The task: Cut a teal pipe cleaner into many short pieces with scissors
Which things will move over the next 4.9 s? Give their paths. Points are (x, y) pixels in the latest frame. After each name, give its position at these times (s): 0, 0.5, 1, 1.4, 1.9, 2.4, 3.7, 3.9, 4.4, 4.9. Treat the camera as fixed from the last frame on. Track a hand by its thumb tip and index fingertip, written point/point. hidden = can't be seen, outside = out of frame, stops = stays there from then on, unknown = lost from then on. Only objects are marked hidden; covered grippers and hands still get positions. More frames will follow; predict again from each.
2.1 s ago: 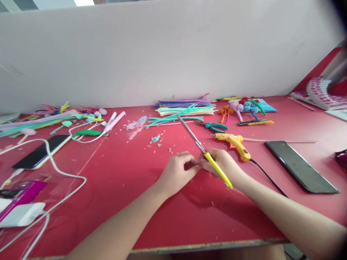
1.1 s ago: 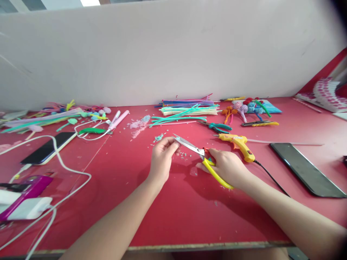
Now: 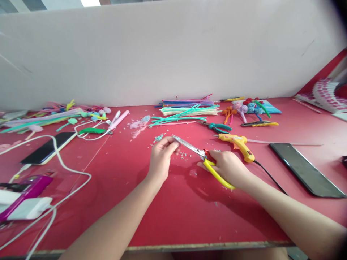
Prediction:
scissors with yellow and red handles: (205, 157) (214, 148) (209, 152) (205, 154) (205, 157) (205, 157) (215, 148) (208, 152) (217, 147) (212, 150)
short teal pipe cleaner piece: (177, 139) (198, 155) (200, 162) (185, 143) (179, 139) (178, 139) (201, 162) stops
left hand: (178, 143)/(179, 144) (199, 158)/(200, 162) (201, 165)/(203, 168) (186, 147)/(187, 147) (181, 144)/(183, 144) (181, 143)/(183, 143) (199, 164)/(200, 167) (201, 164)/(201, 168) stops
right hand: (202, 163)/(214, 166) (207, 159)/(206, 161) (204, 161)/(208, 165) (202, 164)/(212, 162) (202, 164)/(213, 164) (202, 163)/(214, 165) (209, 160)/(213, 163) (205, 162)/(211, 165) (208, 157)/(214, 166) (206, 162)/(208, 165)

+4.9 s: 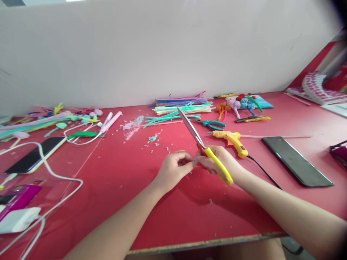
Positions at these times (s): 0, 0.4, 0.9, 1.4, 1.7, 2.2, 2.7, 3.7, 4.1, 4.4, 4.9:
scissors with yellow and red handles: (205, 148) (204, 149) (198, 154) (198, 155) (198, 155) (200, 155) (205, 151) (209, 149) (210, 142) (218, 133) (214, 133)
short teal pipe cleaner piece: (195, 161) (185, 148) (168, 138) (168, 138) (168, 138) (169, 139) (176, 144) (196, 161) hidden hidden hidden
left hand: (196, 162)/(196, 166) (185, 152)/(185, 153) (170, 143)/(170, 142) (169, 143)/(170, 142) (169, 143)/(170, 141) (169, 143)/(171, 143) (178, 147)/(176, 149) (197, 163)/(196, 165) (180, 149)/(180, 155) (195, 168)/(190, 144) (195, 159)/(189, 135)
right hand: (200, 160)/(202, 163) (197, 160)/(207, 163) (196, 163)/(206, 161) (196, 162)/(205, 162) (196, 162)/(207, 163) (196, 161)/(209, 164) (200, 156)/(207, 159) (202, 160)/(204, 163) (212, 146)/(215, 151) (218, 137)/(220, 142) (219, 139)/(222, 140)

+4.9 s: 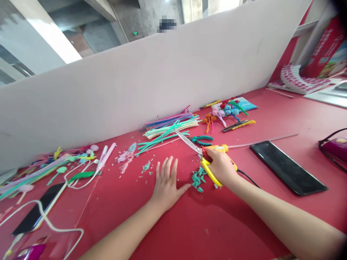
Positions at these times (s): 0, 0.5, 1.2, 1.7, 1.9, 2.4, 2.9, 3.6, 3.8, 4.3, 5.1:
scissors with yellow and red handles: (201, 156) (201, 155) (200, 158) (200, 159) (199, 160) (193, 163) (194, 167) (166, 157) (161, 158) (155, 160) (165, 157)
teal fuzz trimmings: (146, 168) (142, 169) (135, 172) (136, 171) (136, 171) (136, 171) (120, 171) (128, 167) stops
left hand: (189, 184)/(179, 161) (155, 163)/(152, 151) (158, 166)/(154, 155) (175, 171)/(162, 155) (157, 160)/(151, 147) (158, 201)/(160, 177) (135, 165)/(137, 157) (140, 162)/(144, 159) (139, 164)/(144, 161) (146, 175)/(144, 162) (139, 167)/(133, 161)
right hand: (206, 161)/(209, 162) (206, 161)/(207, 162) (205, 163)/(209, 164) (204, 163)/(207, 165) (204, 163)/(206, 165) (203, 167)/(201, 161) (206, 169)/(204, 161) (175, 159)/(174, 151) (170, 152)/(172, 153) (101, 222)/(101, 188) (158, 154)/(159, 150)

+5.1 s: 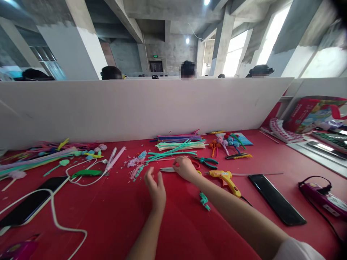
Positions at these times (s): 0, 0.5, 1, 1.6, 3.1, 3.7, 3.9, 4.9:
long pale green pipe cleaner: hidden hidden hidden hidden (175, 144) (183, 129) (185, 125) (206, 151)
left hand: (161, 173)/(155, 166) (167, 176)/(166, 168) (167, 176)/(168, 169) (167, 176)/(169, 170) (168, 177)/(172, 174) (169, 177)/(173, 174) (170, 176)/(173, 174) (183, 171)/(184, 173)
right hand: (173, 166)/(174, 162) (169, 154)/(168, 150) (176, 151)/(176, 147) (182, 153)/(182, 149) (180, 144)/(180, 141) unknown

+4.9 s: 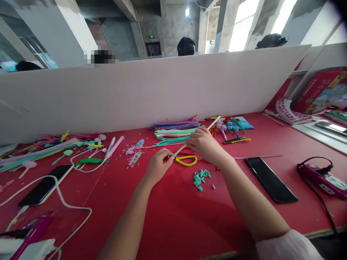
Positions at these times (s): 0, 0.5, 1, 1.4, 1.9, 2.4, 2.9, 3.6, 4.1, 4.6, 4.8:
long pale green pipe cleaner: (196, 136) (192, 144) (195, 138) (210, 133) (122, 98) (123, 100) (118, 102) (128, 108) stops
black smartphone: (270, 179) (270, 179) (270, 179) (270, 179) (261, 171) (264, 177) (271, 178) (237, 159) (223, 155) (223, 156) (224, 158)
left hand: (173, 157)/(175, 159) (166, 156)/(166, 159) (175, 149)/(175, 151) (177, 151)/(176, 155) (132, 133)/(132, 134) (127, 130)/(126, 135) (124, 130)/(123, 134) (129, 130)/(129, 134) stops
right hand: (189, 145)/(189, 148) (219, 133)/(218, 137) (186, 144)/(178, 144) (186, 147)/(183, 151) (252, 171)/(261, 161) (258, 179)/(272, 169) (278, 176)/(275, 176) (248, 160)/(243, 149) (227, 169)/(235, 145) stops

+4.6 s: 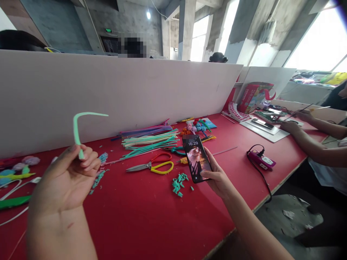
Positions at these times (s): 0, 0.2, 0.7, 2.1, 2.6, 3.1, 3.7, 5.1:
long pale green pipe cleaner: (76, 116) (74, 116) (74, 117) (140, 163) (149, 161) (145, 162) (151, 163) (148, 154)
black smartphone: (198, 159) (199, 160) (212, 155) (219, 156) stops
left hand: (82, 149)/(81, 154) (83, 149)/(81, 154) (81, 149)/(80, 153) (135, 165)/(135, 170) (146, 168)/(147, 169) (143, 166)/(142, 169) (150, 166)/(150, 167) (149, 160)/(145, 160)
right hand: (203, 173)/(205, 149) (204, 172)/(206, 148) (223, 150)/(215, 146) (146, 160)/(143, 162) (155, 156)/(152, 158) (152, 158)/(148, 159) (157, 159)/(154, 161) (156, 155)/(152, 155)

